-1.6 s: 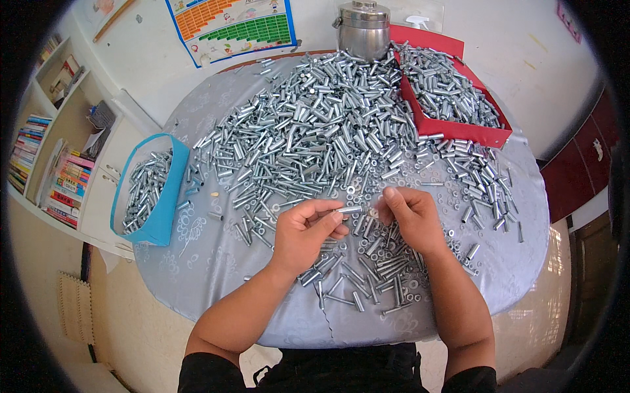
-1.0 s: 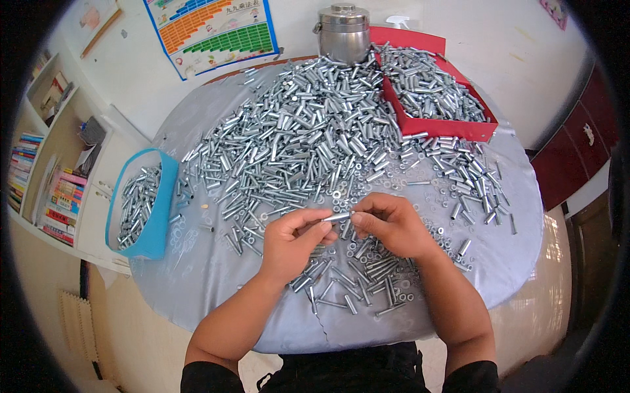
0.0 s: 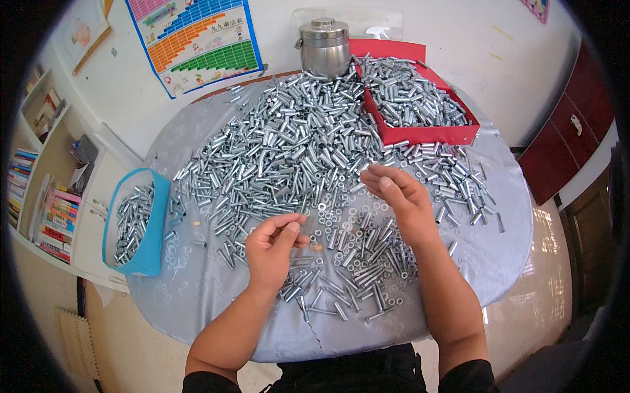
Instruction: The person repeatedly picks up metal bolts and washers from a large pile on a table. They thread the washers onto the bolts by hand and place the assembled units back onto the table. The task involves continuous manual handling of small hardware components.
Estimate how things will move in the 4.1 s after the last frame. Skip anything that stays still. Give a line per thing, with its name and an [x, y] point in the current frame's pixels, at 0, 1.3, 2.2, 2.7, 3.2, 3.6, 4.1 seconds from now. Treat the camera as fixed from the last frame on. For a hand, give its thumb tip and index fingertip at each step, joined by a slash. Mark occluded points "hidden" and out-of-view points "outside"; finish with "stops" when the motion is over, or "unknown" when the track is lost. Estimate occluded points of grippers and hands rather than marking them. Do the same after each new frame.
steel bolt: hidden [303, 258] [313, 230] [314, 229] [312, 230] [308, 234] [314, 231]
metal sleeve tube: hidden hidden [343, 209] [335, 216] [313, 229] [309, 234] [315, 231]
left hand: [295, 225]/[299, 217] [302, 262]/[301, 255] [308, 237]/[310, 231] [310, 239]/[316, 225] [310, 236]/[314, 224] [314, 239]/[312, 233] [310, 238]/[312, 226]
right hand: [384, 179]/[371, 170] [371, 212]/[371, 209] [351, 209]/[348, 199] [345, 218]/[342, 207] [350, 213]/[350, 204] [357, 225]/[355, 219] [354, 227]/[355, 223]

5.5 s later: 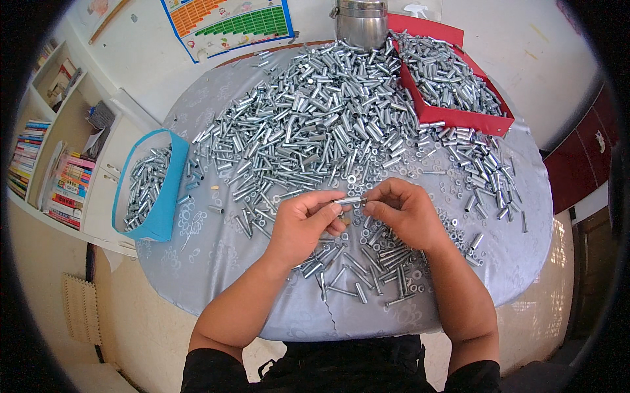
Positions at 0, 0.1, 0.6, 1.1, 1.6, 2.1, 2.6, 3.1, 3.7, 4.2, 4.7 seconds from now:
right hand: [370, 206]/[371, 203] [369, 206]/[370, 201] [368, 210]/[366, 202] [397, 177]/[394, 174] [410, 172]/[409, 166] [413, 199]/[410, 193] [398, 193]/[400, 187] [372, 206]/[372, 199] [397, 178]/[396, 174] [388, 205]/[395, 198] [384, 198]/[390, 193]

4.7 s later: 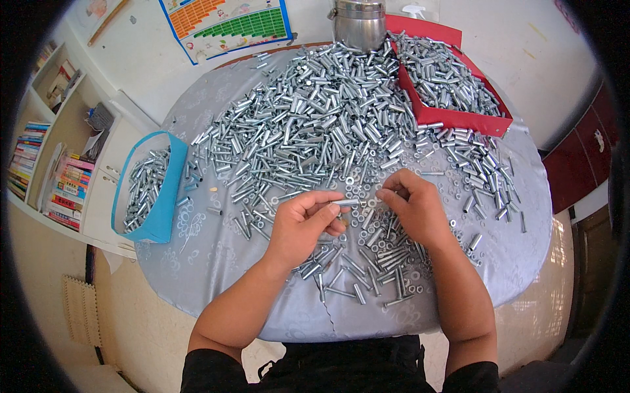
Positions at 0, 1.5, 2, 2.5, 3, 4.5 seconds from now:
small hex nut: [378, 194] [366, 205] stops
right hand: [383, 199]/[388, 194] [368, 203]/[371, 211] [369, 203]/[368, 203] [367, 208]/[369, 209] [364, 213]/[367, 207] [367, 209]/[371, 214]

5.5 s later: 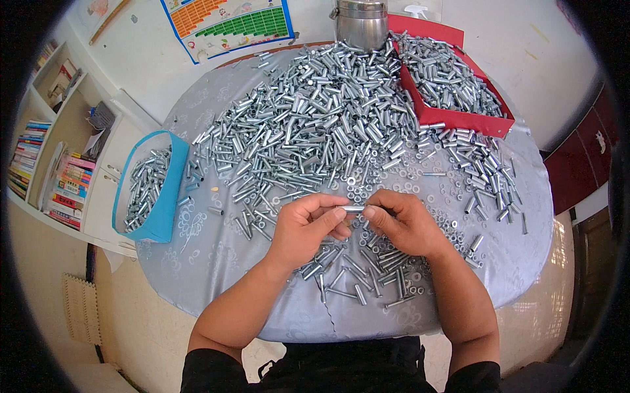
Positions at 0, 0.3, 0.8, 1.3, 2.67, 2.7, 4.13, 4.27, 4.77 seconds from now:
steel bolt: [351, 208] [351, 209] [352, 208] [356, 237] hidden hidden hidden hidden hidden
metal sleeve tube: [351, 208] [351, 209] [352, 208] [356, 237] hidden hidden hidden hidden hidden
metal sleeve tube: hidden hidden hidden hidden [367, 222] [367, 222] [399, 177] [392, 179] [379, 196]
left hand: [340, 212]/[346, 201] [341, 214]/[347, 202] [342, 217]/[349, 204] [331, 204]/[335, 193] [331, 210]/[333, 205] [332, 213]/[334, 208] [335, 214]/[339, 209] [336, 217]/[342, 208] [341, 222]/[346, 213]
right hand: [367, 213]/[369, 217] [367, 212]/[371, 218] [369, 208]/[367, 204] [365, 231]/[367, 231] [380, 214]/[376, 205] [380, 215]/[375, 206] [408, 171]/[396, 164] [404, 171]/[396, 166] [388, 183]/[387, 182]

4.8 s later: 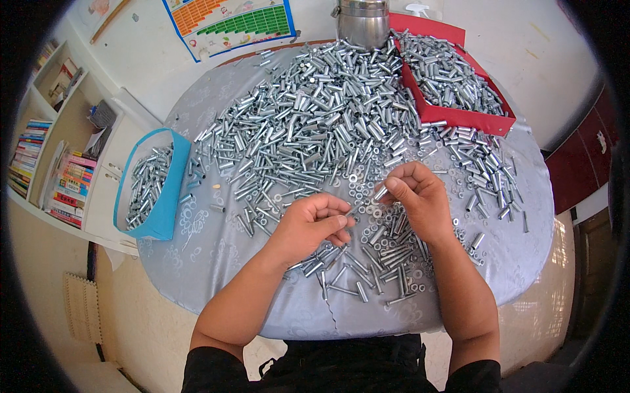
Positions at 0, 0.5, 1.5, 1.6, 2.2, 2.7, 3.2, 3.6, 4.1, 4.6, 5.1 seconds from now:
steel bolt: [352, 210] [354, 214] [351, 204] [343, 196] [336, 187] [339, 188] [347, 197] [350, 200] [351, 202] [346, 195] [347, 197]
metal sleeve tube: [381, 193] [369, 202] [353, 204] [344, 195] [336, 187] [339, 188] [347, 197] [350, 200] [351, 202] [346, 195] [347, 197]
flat metal washer: hidden hidden hidden hidden hidden hidden [374, 200] [370, 201] [366, 201] [360, 193] [360, 195]
left hand: [343, 219]/[348, 210] [346, 222]/[352, 214] [342, 212]/[348, 200] [333, 203]/[339, 191] [325, 195]/[328, 184] [326, 196]/[329, 185] [336, 204]/[341, 193] [338, 206]/[343, 196] [340, 208]/[345, 196] [336, 203]/[340, 191] [337, 203]/[341, 192]
right hand: [390, 180]/[389, 179] [378, 191]/[380, 187] [377, 199]/[377, 194] [379, 201]/[380, 194] [399, 185]/[400, 179] [386, 213]/[387, 206] [382, 195]/[383, 193] [376, 205]/[376, 199] [374, 209]/[372, 197] [380, 206]/[377, 199] [377, 211]/[376, 205]

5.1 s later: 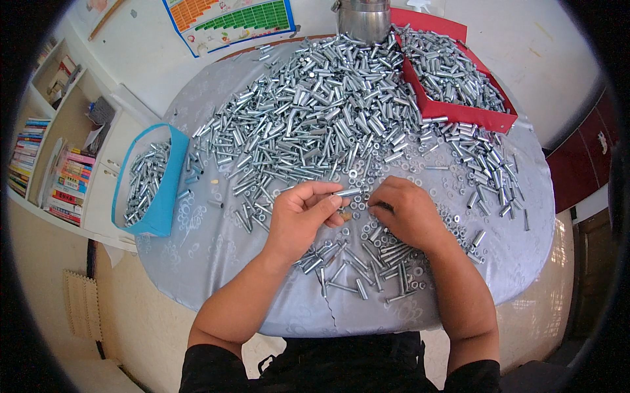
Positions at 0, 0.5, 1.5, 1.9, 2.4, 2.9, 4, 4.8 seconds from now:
right hand: [377, 207]/[376, 201] [373, 200]/[374, 194] [371, 201]/[369, 196] [364, 215]/[368, 207] [363, 217]/[366, 208] [370, 199]/[375, 189] stops

